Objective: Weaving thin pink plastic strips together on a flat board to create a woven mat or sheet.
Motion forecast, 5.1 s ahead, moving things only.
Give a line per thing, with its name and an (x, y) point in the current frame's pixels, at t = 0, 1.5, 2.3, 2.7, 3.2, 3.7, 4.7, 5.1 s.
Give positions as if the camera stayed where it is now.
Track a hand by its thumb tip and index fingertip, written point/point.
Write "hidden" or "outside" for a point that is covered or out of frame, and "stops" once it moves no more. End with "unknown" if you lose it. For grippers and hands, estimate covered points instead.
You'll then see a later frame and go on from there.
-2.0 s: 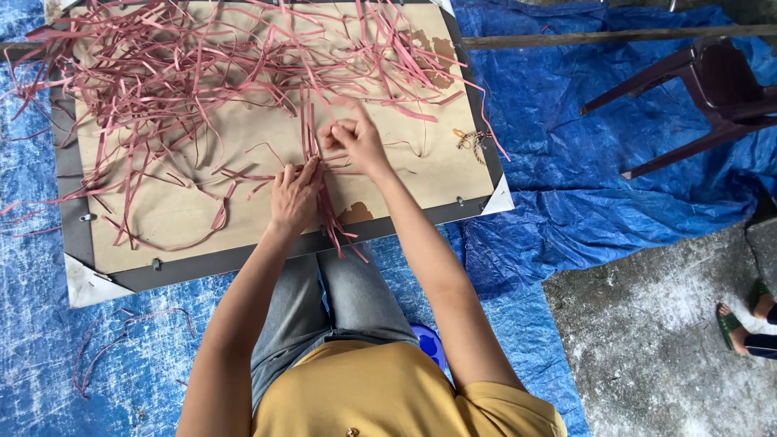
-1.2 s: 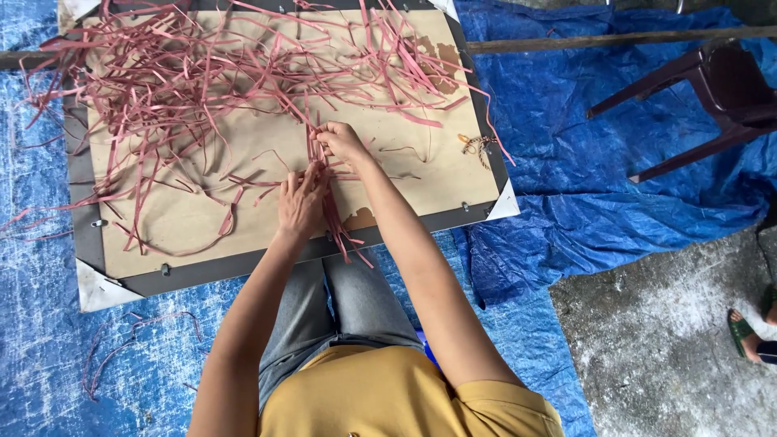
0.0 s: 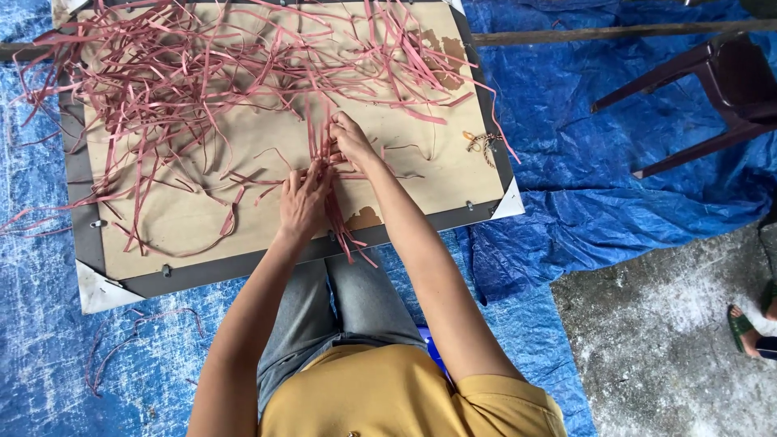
thin pink plastic strip: (333, 125) (319, 158) (311, 155) (310, 155) (311, 154) (321, 157) (329, 166) (329, 166)
left hand: (329, 191)/(331, 170) (329, 193)/(330, 172) (326, 191)/(330, 176) (326, 197)/(328, 189) (329, 193)/(330, 173) (328, 190)/(332, 179) (329, 193)/(332, 174) (331, 194)/(322, 165)
right hand: (329, 126)/(326, 124) (326, 151)/(319, 155) (310, 132)/(308, 110) (309, 158)/(311, 143) (309, 160)/(301, 155) (317, 150)/(312, 140) (341, 166)/(332, 167) (338, 180)/(330, 164)

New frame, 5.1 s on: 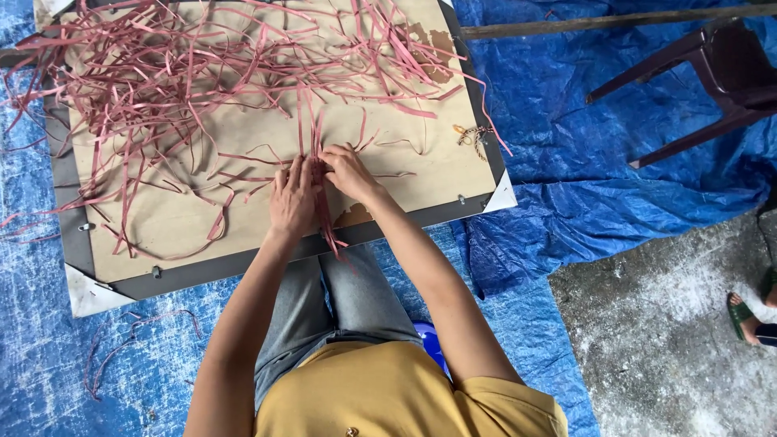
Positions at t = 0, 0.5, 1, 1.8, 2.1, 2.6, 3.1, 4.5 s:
left hand: (320, 189)/(309, 159) (322, 190)/(308, 162) (321, 190)/(305, 167) (321, 193)/(300, 173) (317, 192)/(298, 177) (308, 197)/(293, 173) (299, 181)/(296, 183) (310, 195)/(304, 181)
right hand: (327, 175)/(318, 159) (328, 174)/(314, 160) (324, 173)/(320, 173) (321, 172)/(319, 171) (320, 175)/(318, 172) (320, 176)/(321, 179) (322, 176)/(318, 175) (315, 182)/(315, 174)

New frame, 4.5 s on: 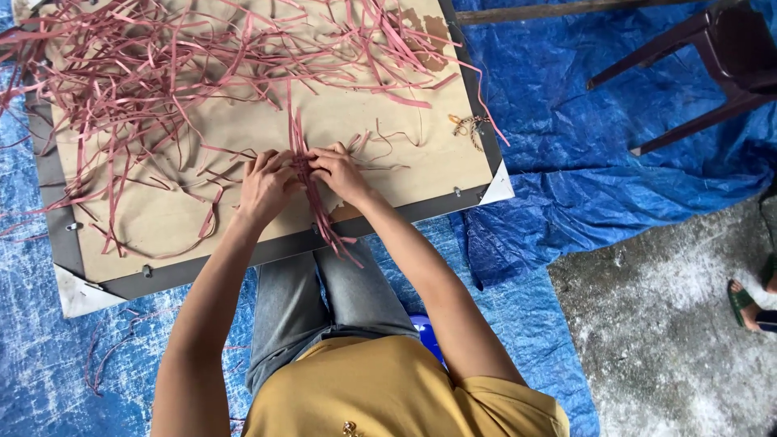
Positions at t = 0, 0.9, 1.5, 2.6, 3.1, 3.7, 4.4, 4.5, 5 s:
right hand: (306, 174)/(307, 165) (310, 177)/(303, 158) (313, 175)/(297, 148) (309, 168)/(302, 157) (312, 165)/(307, 160) (311, 164)/(312, 164) (312, 163)/(314, 161) (313, 164)/(315, 161) (316, 168)/(320, 169)

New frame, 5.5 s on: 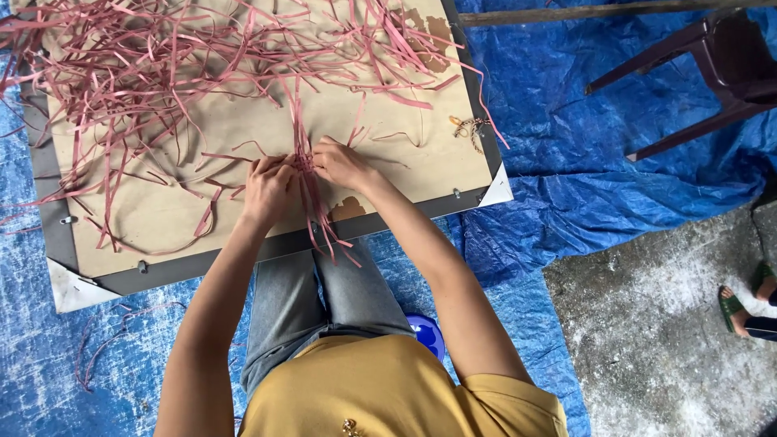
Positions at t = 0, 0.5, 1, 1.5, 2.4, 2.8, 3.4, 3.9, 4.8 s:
left hand: (295, 173)/(293, 174) (297, 171)/(297, 162) (298, 170)/(295, 166) (293, 169)/(295, 171) (298, 169)/(293, 169) (297, 165)/(295, 166) (311, 175)/(303, 174) (313, 182)/(306, 157) (311, 183)/(308, 157)
right hand: (314, 170)/(323, 170) (313, 165)/(315, 167) (314, 167)/(316, 167) (313, 168)/(318, 170) (309, 167)/(307, 165) (311, 168)/(308, 164) (308, 169)/(305, 163) (311, 168)/(309, 165) (311, 168)/(312, 163)

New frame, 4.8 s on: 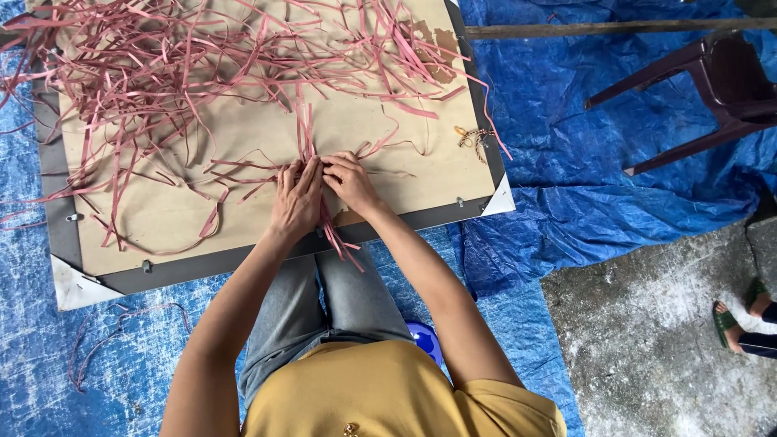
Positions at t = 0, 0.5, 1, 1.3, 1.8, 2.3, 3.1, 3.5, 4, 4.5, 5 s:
long curved pink plastic strip: (182, 249) (182, 249) (182, 249) (186, 248) (174, 175) (153, 87) (319, 108) (307, 139) stops
left hand: (321, 190)/(320, 163) (321, 189)/(322, 169) (319, 190)/(319, 172) (320, 191)/(323, 173) (323, 192)/(324, 168) (317, 197)/(319, 182) (316, 190)/(323, 164) stops
right hand: (321, 175)/(322, 170) (315, 156)/(309, 155) (299, 148)/(301, 147) (227, 197)/(214, 195) (190, 172)/(186, 176) (143, 79)/(140, 80) (314, 96)/(318, 101) (305, 141)/(294, 131) (310, 130)/(305, 129) stops

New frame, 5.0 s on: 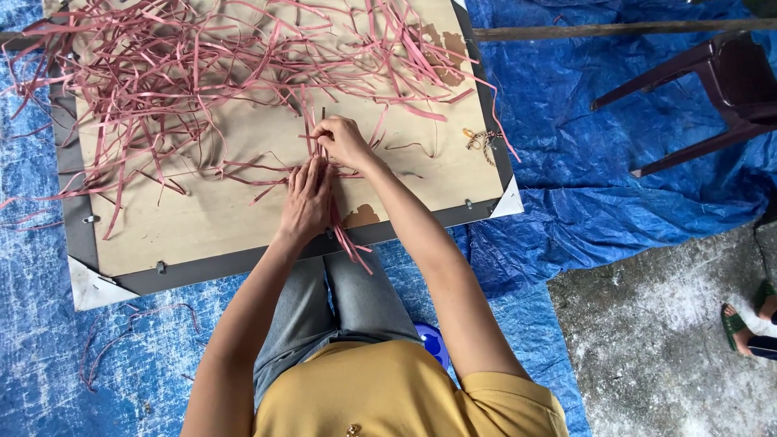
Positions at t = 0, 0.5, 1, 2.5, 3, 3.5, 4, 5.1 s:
right hand: (320, 137)/(314, 136) (322, 146)/(314, 144) (328, 146)/(317, 146) (324, 143)/(316, 143) (331, 142)/(321, 152) (329, 146)/(317, 155) (322, 153)/(314, 142) (326, 151)/(327, 155)

